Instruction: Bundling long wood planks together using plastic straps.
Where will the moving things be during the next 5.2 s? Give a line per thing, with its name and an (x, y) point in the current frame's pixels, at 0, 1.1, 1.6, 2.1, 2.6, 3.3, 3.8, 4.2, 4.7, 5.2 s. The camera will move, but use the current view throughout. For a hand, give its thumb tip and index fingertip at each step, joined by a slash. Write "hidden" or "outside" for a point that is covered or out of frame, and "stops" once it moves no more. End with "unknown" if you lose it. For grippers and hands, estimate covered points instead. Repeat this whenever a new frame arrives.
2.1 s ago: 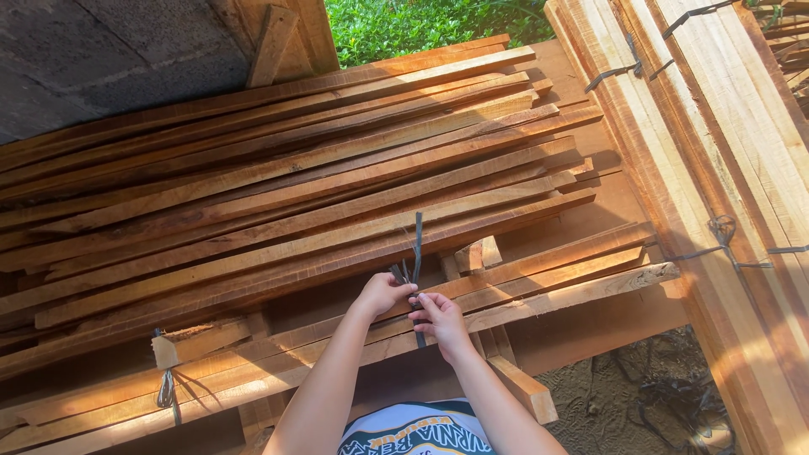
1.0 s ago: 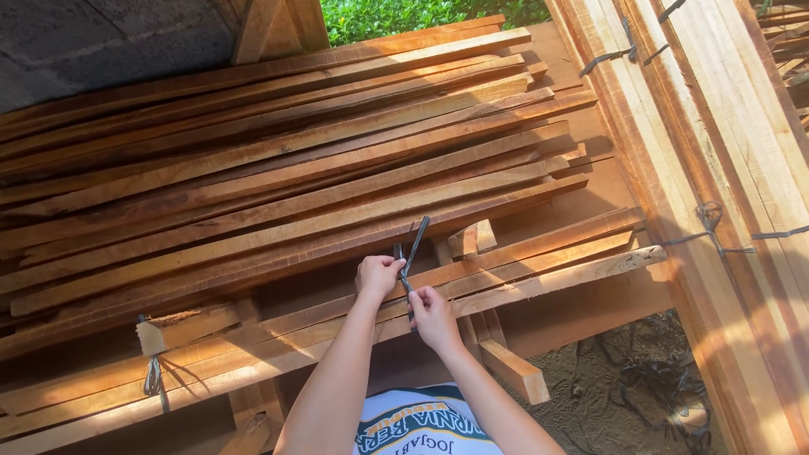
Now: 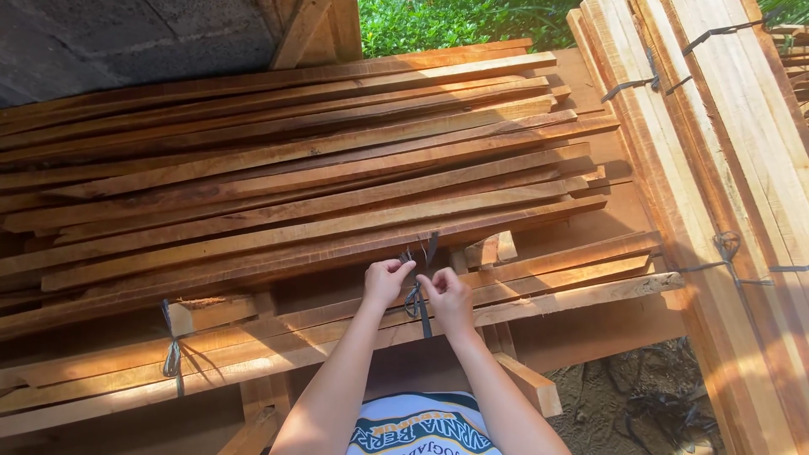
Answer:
bundle of long wood planks: (322, 335) (322, 335) (322, 335) (331, 334) (330, 329) (329, 333) (334, 330) (330, 331) (343, 358) (346, 375)
dark plastic strap: (420, 284) (421, 273) (416, 274) (420, 288) (427, 279) (424, 283) (433, 278) (437, 275) (462, 340) (467, 366)
left hand: (412, 265)/(408, 269) (423, 278)/(420, 280) (412, 269)/(414, 261) (364, 318)/(340, 312) (359, 336)/(343, 309) (350, 360)/(349, 299) (372, 349)/(361, 294) (351, 335)/(324, 306) (347, 378)/(321, 333) (340, 395)/(332, 353)
right hand: (419, 280)/(434, 288) (413, 259)/(413, 260) (418, 236)/(418, 244) (409, 283)/(424, 289) (353, 329)/(376, 304) (350, 327)/(376, 308) (358, 316)/(382, 300) (352, 321)/(380, 298) (370, 374)/(385, 325) (391, 394)/(389, 343)

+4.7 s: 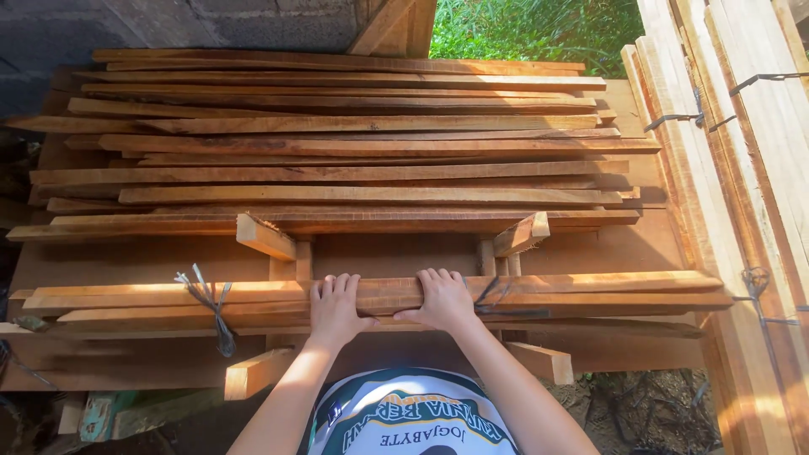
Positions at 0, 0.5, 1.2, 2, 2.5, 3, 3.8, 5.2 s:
bundle of long wood planks: (377, 301) (376, 318) (357, 311) (355, 314) (367, 313) (364, 315) (316, 313) (317, 305)
dark plastic strap: (490, 303) (491, 331) (485, 330) (486, 333) (490, 329) (492, 329) (441, 326) (437, 308)
left hand: (374, 325)/(357, 279) (364, 341)/(364, 299) (363, 337)/(362, 294) (358, 340)/(358, 298) (363, 339)/(363, 296) (364, 340)/(362, 296) (305, 402)/(310, 400) (206, 293)/(239, 308)
right hand: (401, 317)/(419, 278) (414, 346)/(420, 298) (407, 338)/(414, 293) (410, 337)/(412, 293) (413, 337)/(416, 294) (414, 337)/(417, 293) (294, 304)/(304, 289) (212, 311)/(234, 289)

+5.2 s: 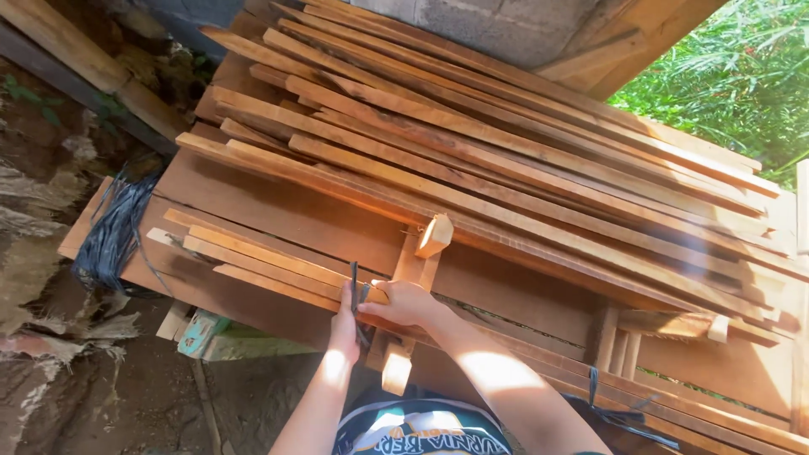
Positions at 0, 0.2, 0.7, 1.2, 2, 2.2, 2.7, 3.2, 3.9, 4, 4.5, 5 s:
bundle of long wood planks: (442, 335) (445, 337) (469, 350) (493, 352) (486, 359) (500, 366) (509, 371) (484, 366) (478, 366) (478, 356) (478, 334) (490, 328)
dark plastic strap: (597, 404) (600, 416) (608, 401) (610, 411) (612, 426) (613, 429) (619, 432) (596, 426) (595, 435) (584, 430) (590, 383) (580, 378)
left hand: (351, 284)/(363, 305) (325, 329)/(338, 327) (461, 338)/(475, 341) (474, 355)/(471, 343) (513, 380)/(508, 367) (590, 394)/(611, 388) (602, 405)/(607, 390) (553, 414)/(546, 413) (470, 346)/(449, 360) (469, 344)/(451, 358) (496, 373)/(495, 391) (627, 362)/(600, 341)
right hand: (363, 310)/(375, 289) (417, 314)/(434, 311) (477, 346)/(488, 336) (493, 348)/(493, 353) (594, 373)/(586, 373) (599, 393)/(606, 406) (602, 399)/(588, 388) (593, 399)/(579, 380) (523, 391)/(530, 365) (522, 393)/(538, 347) (518, 373)/(544, 341) (613, 397)/(581, 380)

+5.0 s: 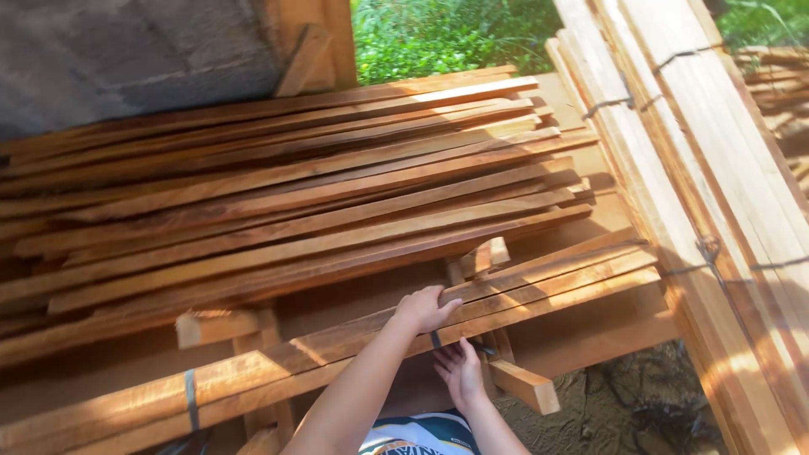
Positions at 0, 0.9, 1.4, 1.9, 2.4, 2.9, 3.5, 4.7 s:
bundle of long wood planks: (335, 349) (328, 353) (312, 367) (291, 378) (277, 371) (283, 373) (308, 376) (341, 367)
dark plastic strap: (436, 339) (430, 322) (419, 337) (395, 349) (376, 339) (375, 336) hidden (439, 347)
left hand: (457, 304)/(440, 294) (435, 334)/(431, 312) (316, 372)/(336, 372) outside (130, 423)/(163, 427) (158, 422)/(184, 412) outside (279, 380)/(314, 385)
right hand: (466, 339)/(445, 336) (442, 336)/(436, 352) (312, 347)/(336, 342) (268, 373)/(267, 363) (135, 406)/(177, 382) (137, 395)/(159, 373) (373, 338)/(377, 325) (387, 350)/(403, 333)

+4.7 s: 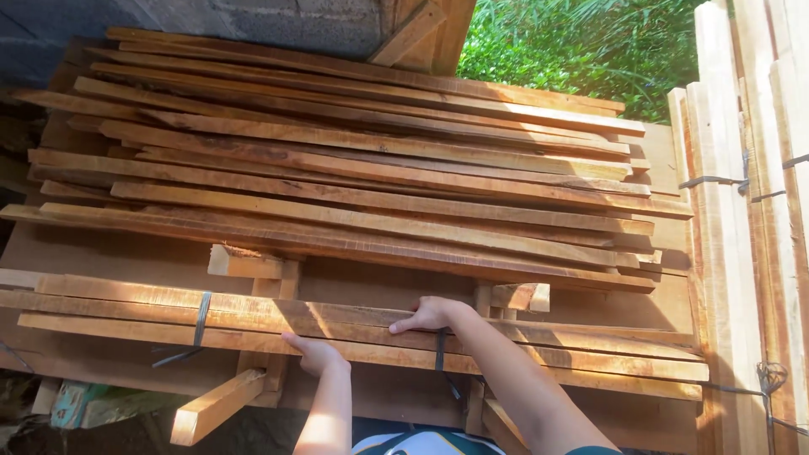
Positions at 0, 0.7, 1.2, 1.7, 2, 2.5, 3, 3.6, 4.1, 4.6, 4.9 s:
bundle of long wood planks: (341, 332) (330, 344) (329, 365) (341, 364) (343, 362) (329, 363) (320, 362) (320, 361) (313, 363) (288, 367) (287, 360)
dark plastic strap: (441, 351) (435, 375) (454, 355) (461, 353) (458, 349) (454, 354) (437, 367) (437, 366) (431, 371) (408, 382) (407, 376)
left hand: (281, 322)/(311, 339) (265, 364)/(301, 346) (327, 407)/(336, 418) (392, 392)/(403, 348) (391, 395)/(405, 347) (360, 390)/(357, 348) (336, 385)/(340, 339) (336, 385)/(342, 348) (336, 386)/(338, 347) (203, 351)/(225, 314) (198, 368)/(192, 324)
right hand: (390, 334)/(411, 324) (396, 371)/(417, 324) (398, 393)/(409, 350) (404, 396)/(429, 359) (403, 395)/(427, 359) (399, 394)/(423, 360) (358, 392)/(375, 350) (364, 392)/(372, 348) (355, 393)/(364, 349) (245, 385)/(250, 339) (237, 385)/(252, 334)

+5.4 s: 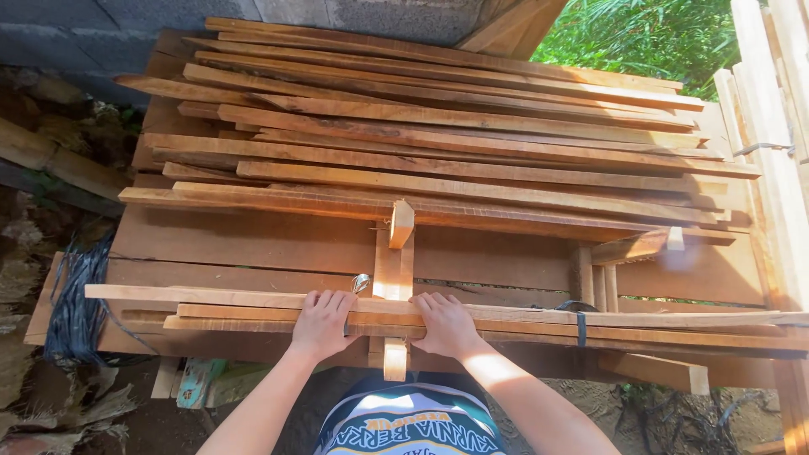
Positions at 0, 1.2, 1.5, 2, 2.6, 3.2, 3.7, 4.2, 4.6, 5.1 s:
bundle of long wood planks: (449, 321) (463, 323) (468, 327) (466, 297) (475, 302) (485, 307) (486, 306) (501, 303) (494, 304) (488, 311)
dark plastic strap: (580, 320) (583, 311) (584, 313) (568, 274) (587, 285) (582, 289) (581, 290) stops
left hand: (353, 336)/(354, 297) (494, 336)/(497, 355) (464, 315)/(451, 337) (458, 300)/(457, 302) (506, 315)/(500, 310) (509, 299)/(496, 278) (595, 301)/(566, 290) (604, 301)/(565, 297) (600, 300)/(570, 294) (488, 290)/(473, 274)
right hand: (415, 343)/(415, 301) (484, 297)/(496, 306) (479, 303)/(489, 311) (488, 279)/(513, 286) (523, 285)/(527, 279) (550, 295)/(549, 292) (625, 325)/(576, 316) (641, 311)/(593, 305) (640, 308)/(589, 308) (544, 318)/(538, 318)

